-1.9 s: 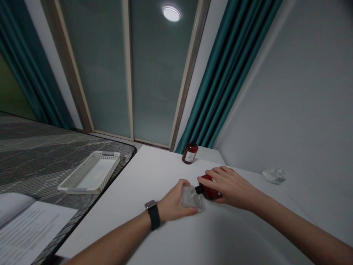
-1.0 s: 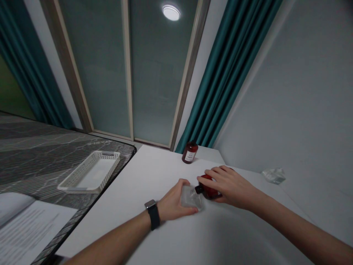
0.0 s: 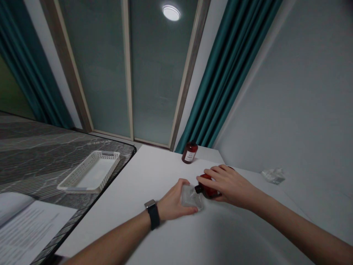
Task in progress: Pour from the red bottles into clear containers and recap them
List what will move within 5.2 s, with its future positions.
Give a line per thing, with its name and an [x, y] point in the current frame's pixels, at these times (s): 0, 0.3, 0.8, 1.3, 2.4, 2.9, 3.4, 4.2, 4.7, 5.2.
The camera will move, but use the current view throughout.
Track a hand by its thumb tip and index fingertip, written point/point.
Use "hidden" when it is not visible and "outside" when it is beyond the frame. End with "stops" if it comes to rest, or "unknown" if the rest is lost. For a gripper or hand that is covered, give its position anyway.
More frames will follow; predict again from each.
red bottle with white label: [212, 185] [212, 185] [212, 185] [212, 184] [213, 184] [213, 184] [211, 185] [210, 189] [211, 193] [209, 188]
clear square container: [192, 199] [193, 199] [193, 199] [193, 199] [193, 199] [193, 199] [192, 199] [190, 195] [187, 194] [185, 189]
left hand: [196, 211]/[190, 187] [195, 211]/[190, 187] [196, 211]/[189, 187] [196, 211]/[190, 188] [196, 211]/[190, 188] [197, 212]/[190, 188] [197, 213]/[189, 188] [193, 211]/[187, 186] [192, 207]/[186, 185] [187, 200]/[185, 182]
right hand: [211, 195]/[200, 181] [211, 196]/[199, 181] [211, 194]/[199, 181] [211, 192]/[199, 181] [211, 189]/[198, 180] [212, 190]/[198, 180] [210, 193]/[197, 181] [204, 194]/[210, 171] [207, 191]/[215, 175] [206, 189]/[216, 173]

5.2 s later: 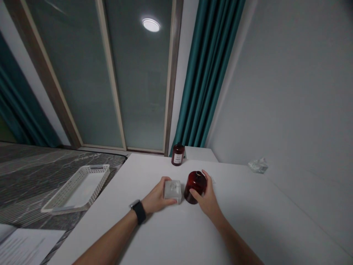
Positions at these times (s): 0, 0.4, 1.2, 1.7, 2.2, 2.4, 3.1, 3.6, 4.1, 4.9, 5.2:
red bottle with white label: [195, 187] [196, 187] [191, 186] [187, 171] stops
clear square container: [173, 191] [171, 190] [167, 186] [167, 186] [167, 186] [167, 186] [169, 187] [170, 189] [172, 190] stops
white pump top with tube: hidden hidden hidden [212, 180] [212, 180] [212, 180] [211, 179] [217, 176] [208, 178] [193, 175] [188, 175]
left hand: [176, 201]/[172, 184] [174, 199]/[173, 180] [169, 193]/[168, 174] [169, 194]/[168, 175] [169, 193]/[168, 177] [169, 193]/[168, 177] [170, 193]/[169, 178] [167, 196]/[167, 180] [168, 198]/[168, 183] [171, 200]/[170, 183] [171, 200]/[170, 183]
right hand: [193, 188]/[202, 171] [197, 186]/[203, 171] [193, 184]/[200, 173] [183, 169]/[192, 161] [183, 168]/[192, 158] [193, 167]/[199, 157] [208, 179]/[211, 176] [215, 176]/[216, 174] [208, 177]/[205, 174] [193, 172]/[187, 166] [187, 174]/[182, 165]

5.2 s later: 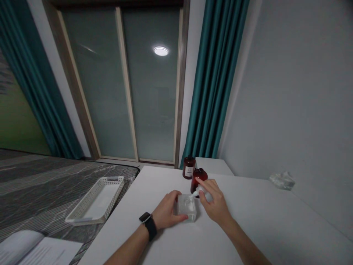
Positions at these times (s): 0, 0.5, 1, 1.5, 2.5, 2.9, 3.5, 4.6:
white pump top with tube: [201, 191] [190, 195] [189, 198] stops
right hand: [200, 189]/[194, 179] [190, 197]/[191, 181] [188, 202]/[190, 184] [188, 206]/[191, 185] [186, 208]/[192, 183] [187, 208]/[192, 184] [186, 209]/[192, 184] [188, 204]/[191, 184]

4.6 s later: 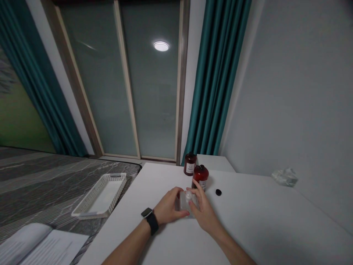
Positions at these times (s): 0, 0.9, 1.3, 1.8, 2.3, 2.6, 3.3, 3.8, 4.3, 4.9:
right hand: [189, 199]/[192, 180] [190, 198]/[191, 180] [189, 199]/[189, 183] [189, 200]/[189, 184] [190, 199]/[189, 184] [188, 201]/[188, 183] [190, 202]/[191, 181] [189, 206]/[191, 183] [190, 203]/[192, 185] [191, 204]/[190, 197]

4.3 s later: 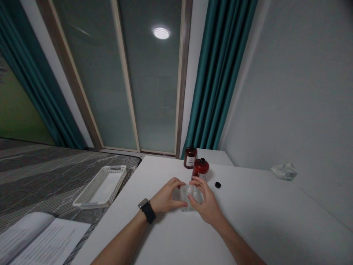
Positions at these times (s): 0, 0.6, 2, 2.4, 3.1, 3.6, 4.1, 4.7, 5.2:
left hand: [187, 206]/[188, 187] [187, 205]/[188, 187] [186, 205]/[186, 189] [190, 206]/[190, 189] [193, 202]/[194, 189] [190, 206]/[189, 184] [188, 206]/[188, 184] [189, 205]/[188, 184] [184, 205]/[186, 185]
right hand: [190, 196]/[192, 178] [191, 196]/[191, 189] [189, 198]/[189, 184] [191, 193]/[190, 185] [192, 193]/[189, 183] [197, 192]/[191, 183] [192, 194]/[190, 188] [192, 192]/[189, 190] [197, 205]/[193, 186]

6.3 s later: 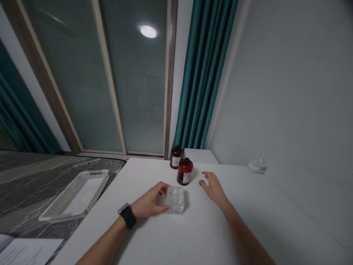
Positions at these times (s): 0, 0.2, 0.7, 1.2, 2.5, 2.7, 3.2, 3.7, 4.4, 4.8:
red bottle with white label: [185, 172] [185, 172] [185, 172] [185, 172] [185, 172] [183, 173] [183, 179] [180, 202] stops
clear square container: [175, 200] [175, 200] [167, 190] [161, 183] stops
white pump top with tube: [175, 193] [176, 192] [167, 181] [162, 174] stops
small black bottle cap: [201, 182] [202, 182] [198, 183] [192, 185] [188, 157] [185, 158] [184, 165] [180, 184] stops
left hand: [167, 207]/[172, 190] [166, 207]/[171, 190] [161, 196]/[163, 182] [157, 186]/[155, 171] [159, 186]/[162, 176] [160, 187]/[163, 177] [162, 188]/[166, 181] [179, 206]/[178, 188] stops
right hand: [201, 180]/[200, 174] [200, 184]/[199, 175] [197, 184]/[195, 180] [190, 186]/[187, 184] [190, 157]/[189, 155] [187, 159]/[186, 159] [182, 175]/[185, 166] [185, 196]/[181, 185] [186, 188]/[184, 187] [184, 191]/[184, 182]

